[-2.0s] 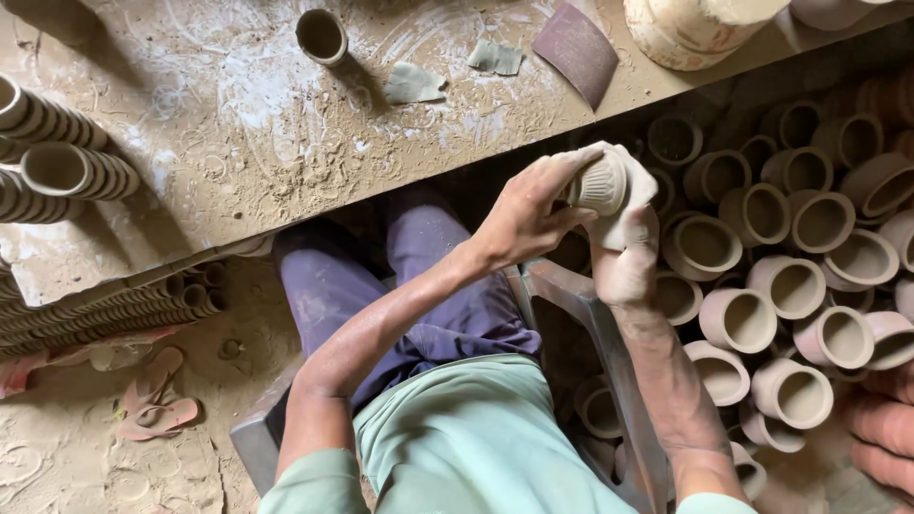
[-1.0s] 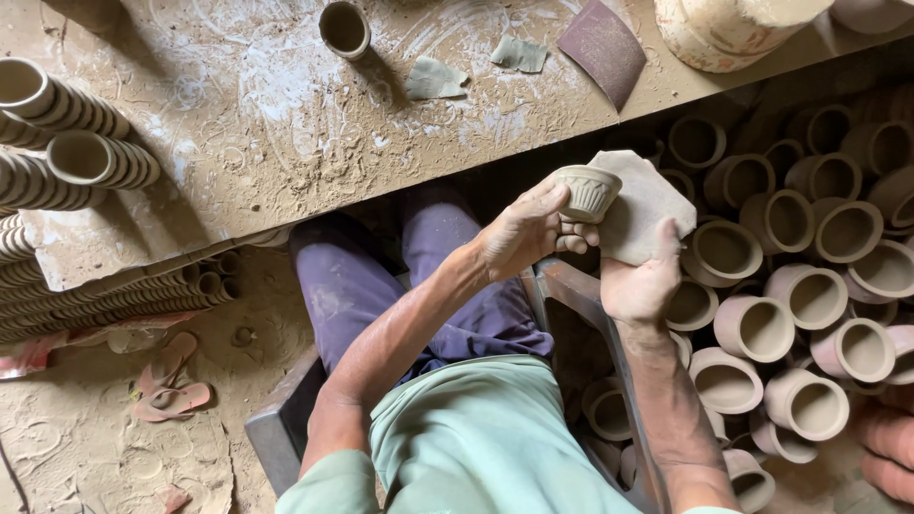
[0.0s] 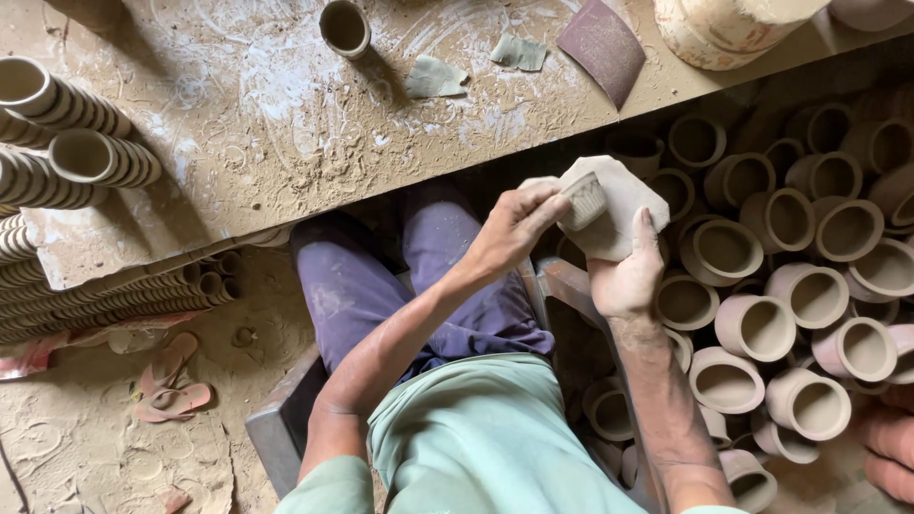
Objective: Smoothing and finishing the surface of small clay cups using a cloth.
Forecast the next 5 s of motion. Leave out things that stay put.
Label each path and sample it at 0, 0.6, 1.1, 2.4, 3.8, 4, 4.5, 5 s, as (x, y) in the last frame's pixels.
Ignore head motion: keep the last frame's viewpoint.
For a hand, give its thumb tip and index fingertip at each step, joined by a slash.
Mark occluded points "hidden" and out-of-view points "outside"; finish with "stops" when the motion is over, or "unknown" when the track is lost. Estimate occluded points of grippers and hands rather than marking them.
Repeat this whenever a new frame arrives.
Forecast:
small ribbed clay cup: (581, 201) (580, 198) (590, 195) (555, 193) (545, 188) (548, 206) (561, 219) (542, 207)
flat pale grey smoothing cloth: (618, 208) (633, 213) (626, 196) (620, 204) (559, 228) (582, 204) (593, 189) (609, 208)
left hand: (565, 204)/(577, 201) (566, 224)/(581, 207) (574, 227)/(593, 206) (539, 218)/(554, 202) (540, 219)/(545, 194) (549, 239)/(560, 231) (550, 241)/(564, 228) (515, 220)/(537, 208)
right hand: (651, 211)/(616, 182) (654, 230)/(650, 188) (630, 227)/(627, 165) (657, 227)/(639, 197) (546, 268)/(568, 200) (567, 237)/(588, 159) (618, 209)/(589, 185) (630, 236)/(631, 183)

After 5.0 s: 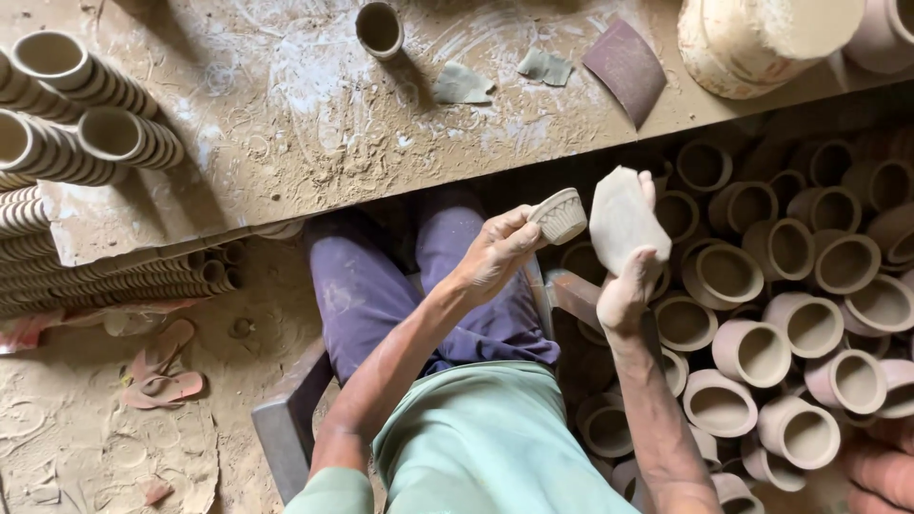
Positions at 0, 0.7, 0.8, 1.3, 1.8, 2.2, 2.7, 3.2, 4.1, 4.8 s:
small ribbed clay cup: (560, 216) (572, 227) (562, 185) (580, 229) (569, 219) (558, 213) (568, 210) (555, 196) (562, 216) (533, 189)
flat pale grey smoothing cloth: (624, 221) (611, 229) (595, 229) (617, 197) (613, 219) (610, 218) (607, 238) (586, 226) (618, 224) (561, 194)
left hand: (532, 226)/(554, 216) (566, 249)/(573, 235) (557, 236)/(566, 229) (558, 240)/(575, 233) (544, 227)/(571, 220) (534, 234)/(552, 229) (546, 235)/(561, 226) (558, 233)/(560, 224) (539, 228)/(562, 218) (544, 221)/(551, 203)
right hand: (645, 250)/(646, 200) (620, 258)/(615, 184) (612, 261)/(615, 187) (656, 216)/(622, 180) (647, 240)/(620, 191) (644, 249)/(624, 201) (611, 278)/(619, 199) (587, 249)/(603, 174) (641, 252)/(630, 218) (547, 256)/(562, 193)

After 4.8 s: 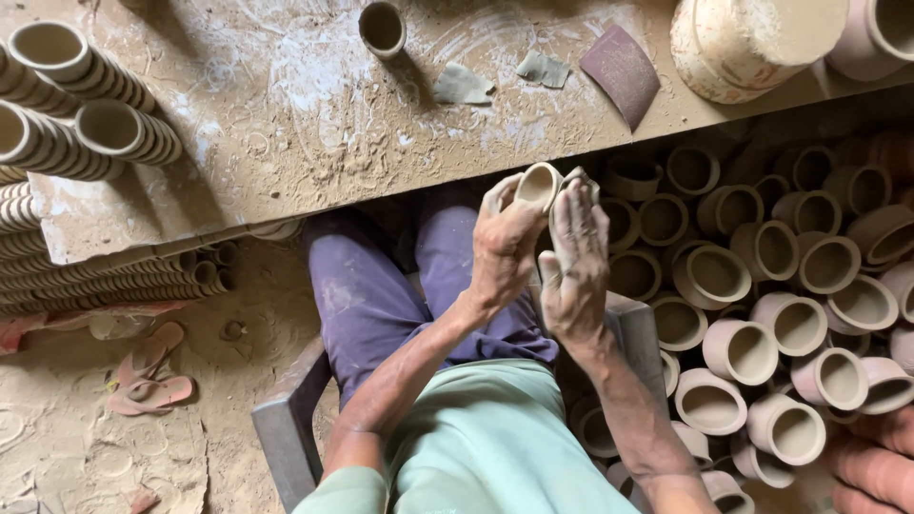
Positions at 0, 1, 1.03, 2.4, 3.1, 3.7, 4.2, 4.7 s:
small ribbed clay cup: (538, 188) (555, 209) (555, 210) (559, 204) (535, 204) (525, 207) (541, 217) (568, 204)
flat pale grey smoothing cloth: (567, 193) (590, 227) (586, 223) (603, 209) (589, 227) (581, 234) (588, 233) (602, 241)
left hand: (548, 220)/(556, 202) (535, 225)/(551, 208) (535, 225)/(550, 205) (537, 224)/(552, 207) (519, 231)/(532, 215) (505, 222)/(530, 203) (527, 243)/(543, 214) (551, 237)/(575, 222)
right hand: (552, 254)/(566, 192) (590, 262)/(599, 204) (581, 266)/(595, 206) (627, 224)/(601, 201) (613, 241)/(601, 200) (607, 249)/(590, 219) (618, 241)/(596, 208) (644, 227)/(593, 198)

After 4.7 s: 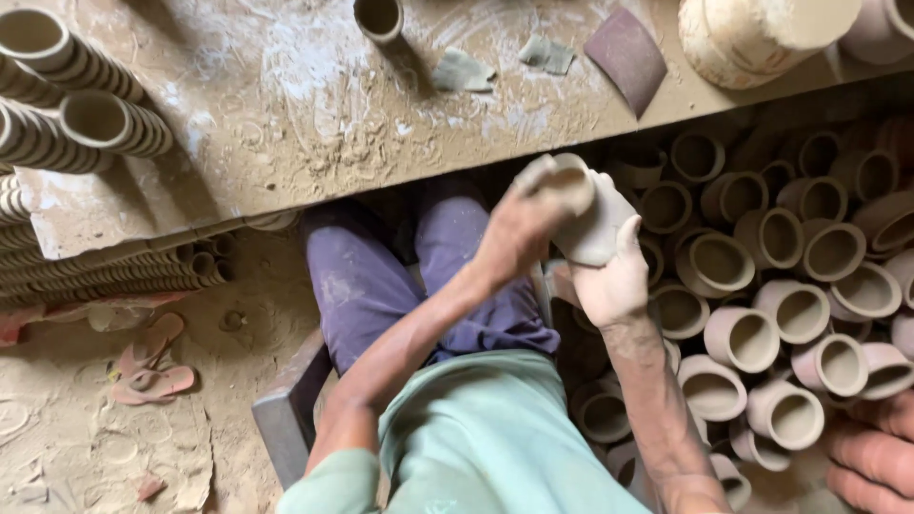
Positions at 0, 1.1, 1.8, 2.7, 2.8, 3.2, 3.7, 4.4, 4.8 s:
small ribbed clay cup: (564, 187) (590, 245) (551, 224) (543, 211) (543, 211) (539, 210) (529, 232) (541, 220) (540, 208)
flat pale grey smoothing cloth: (600, 224) (615, 182) (610, 186) (591, 209) (591, 210) (590, 213) (585, 215) (588, 227) (570, 222)
left hand: (548, 221)/(572, 206) (564, 258)/(583, 243) (520, 226)/(545, 222) (521, 219)/(533, 224) (521, 217)/(535, 223) (511, 222)/(533, 212) (497, 240)/(545, 217) (521, 232)/(539, 215) (544, 239)/(548, 224)
right hand: (642, 210)/(590, 180) (651, 186)/(618, 160) (661, 189)/(631, 161) (627, 226)/(595, 197) (629, 226)/(595, 198) (623, 231)/(594, 207) (619, 235)/(587, 208) (601, 267)/(585, 195) (553, 268)/(565, 205)

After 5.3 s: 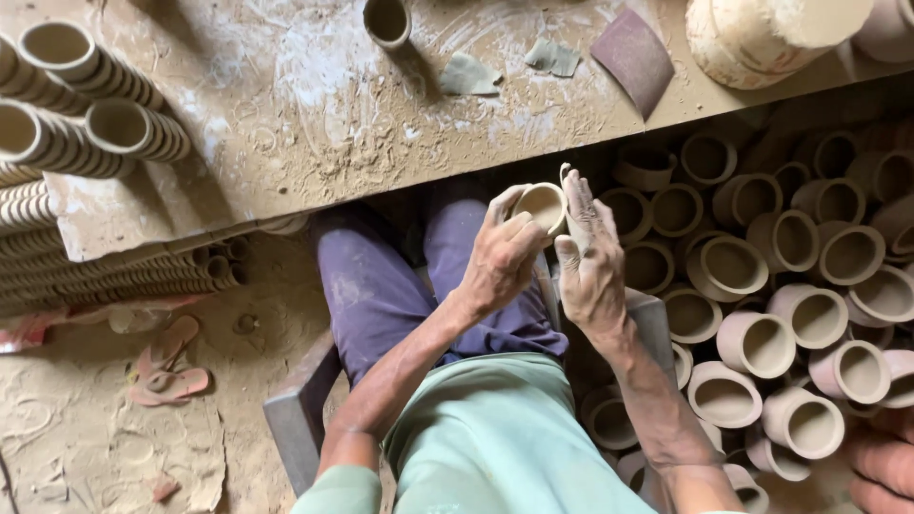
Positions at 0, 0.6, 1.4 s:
flat pale grey smoothing cloth: (571, 211) (609, 202) (579, 200)
left hand: (547, 234)/(542, 230) (522, 227)/(536, 207) (549, 226)/(563, 224)
right hand: (557, 244)/(569, 181) (628, 234)/(627, 226) (569, 237)/(573, 171)

